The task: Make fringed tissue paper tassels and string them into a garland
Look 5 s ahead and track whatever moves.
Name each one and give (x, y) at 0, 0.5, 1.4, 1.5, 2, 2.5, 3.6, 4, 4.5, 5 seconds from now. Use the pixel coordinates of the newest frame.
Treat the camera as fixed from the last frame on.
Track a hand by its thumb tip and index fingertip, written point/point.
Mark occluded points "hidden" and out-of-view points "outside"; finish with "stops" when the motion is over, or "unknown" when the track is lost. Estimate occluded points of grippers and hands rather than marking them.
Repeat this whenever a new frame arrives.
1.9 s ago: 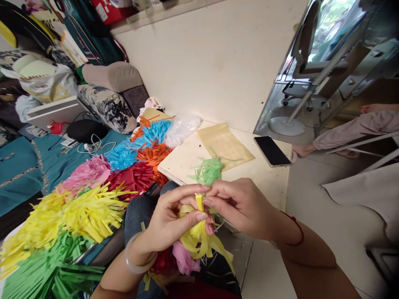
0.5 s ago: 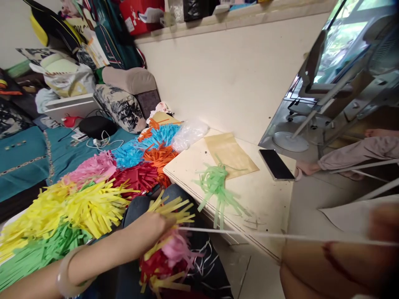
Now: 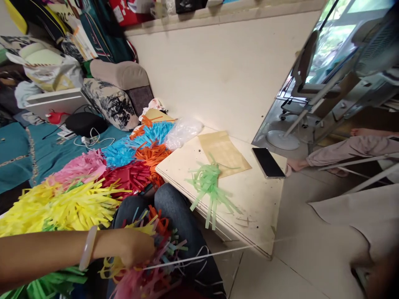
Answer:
yellow tissue paper tassel: (151, 233) (131, 264) (131, 264) (131, 264) (131, 264) (131, 264) (131, 264) hidden hidden hidden
light green tissue paper tassel: (208, 183) (197, 193) hidden hidden hidden hidden hidden hidden hidden hidden

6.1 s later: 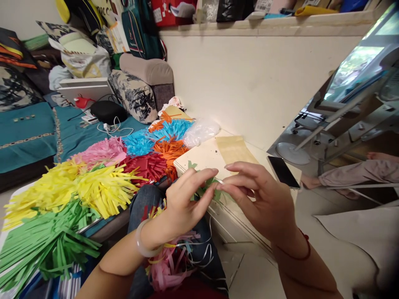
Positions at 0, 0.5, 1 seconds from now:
light green tissue paper tassel: (204, 184) (200, 180) (190, 175)
right hand: (224, 184)/(222, 175) (216, 179)/(215, 182) (214, 178)/(215, 183)

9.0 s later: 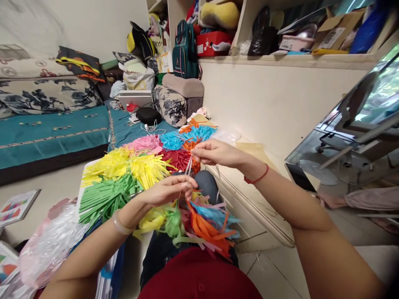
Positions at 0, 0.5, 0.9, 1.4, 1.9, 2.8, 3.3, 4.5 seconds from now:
multicolored tassel garland on white string: (186, 223) (192, 234) (189, 238) (190, 237) (193, 226) (198, 222) (202, 225) (203, 214)
yellow tissue paper tassel: (152, 220) (171, 245) (165, 245) (167, 243) (178, 233) (183, 225) (181, 222) (187, 215)
light green tissue paper tassel: (174, 223) (190, 238) (190, 241) (184, 238) (198, 223) (193, 218) (196, 219) (202, 214)
left hand: (188, 183)/(194, 183) (195, 188)/(195, 200) (193, 186)/(197, 193) (196, 186)/(198, 196) (194, 175)/(204, 175) (199, 174)/(202, 185) (203, 173)/(208, 181) (201, 182)/(204, 181)
right hand: (191, 153)/(200, 164) (197, 195)/(201, 197) (197, 203)/(202, 205) (198, 199)/(202, 199) (202, 197)/(205, 200) (203, 186)/(204, 189) (201, 189)/(204, 191) (203, 180)/(203, 182)

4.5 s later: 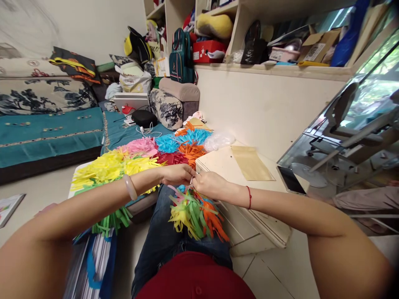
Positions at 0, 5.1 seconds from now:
multicolored tassel garland on white string: (196, 216) (242, 168)
left hand: (195, 184)/(198, 183) (146, 207)/(150, 208)
right hand: (198, 182)/(198, 184) (183, 193)/(180, 188)

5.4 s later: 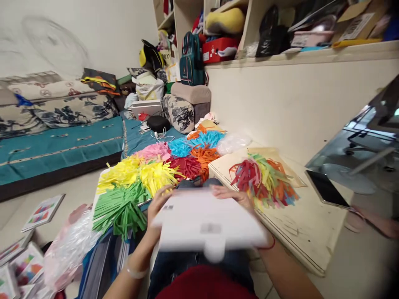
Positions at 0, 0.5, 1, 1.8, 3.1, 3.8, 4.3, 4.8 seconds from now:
white tassel garland packaging box: (209, 221) (216, 186) (212, 189) (217, 210) (206, 210) (201, 215) (201, 214) (204, 225)
left hand: (172, 197)/(174, 192) (175, 183)/(173, 171) (191, 190)/(191, 193) (205, 210)/(195, 189) (184, 213)/(188, 212) (176, 193)/(172, 187) (174, 194)/(169, 194) (177, 199)/(172, 199)
right hand: (218, 200)/(215, 199) (227, 183)/(221, 179) (250, 153)/(246, 148) (198, 193)/(208, 198) (224, 195)/(216, 199) (224, 193)/(221, 180) (230, 196)/(231, 194) (229, 198)/(231, 195)

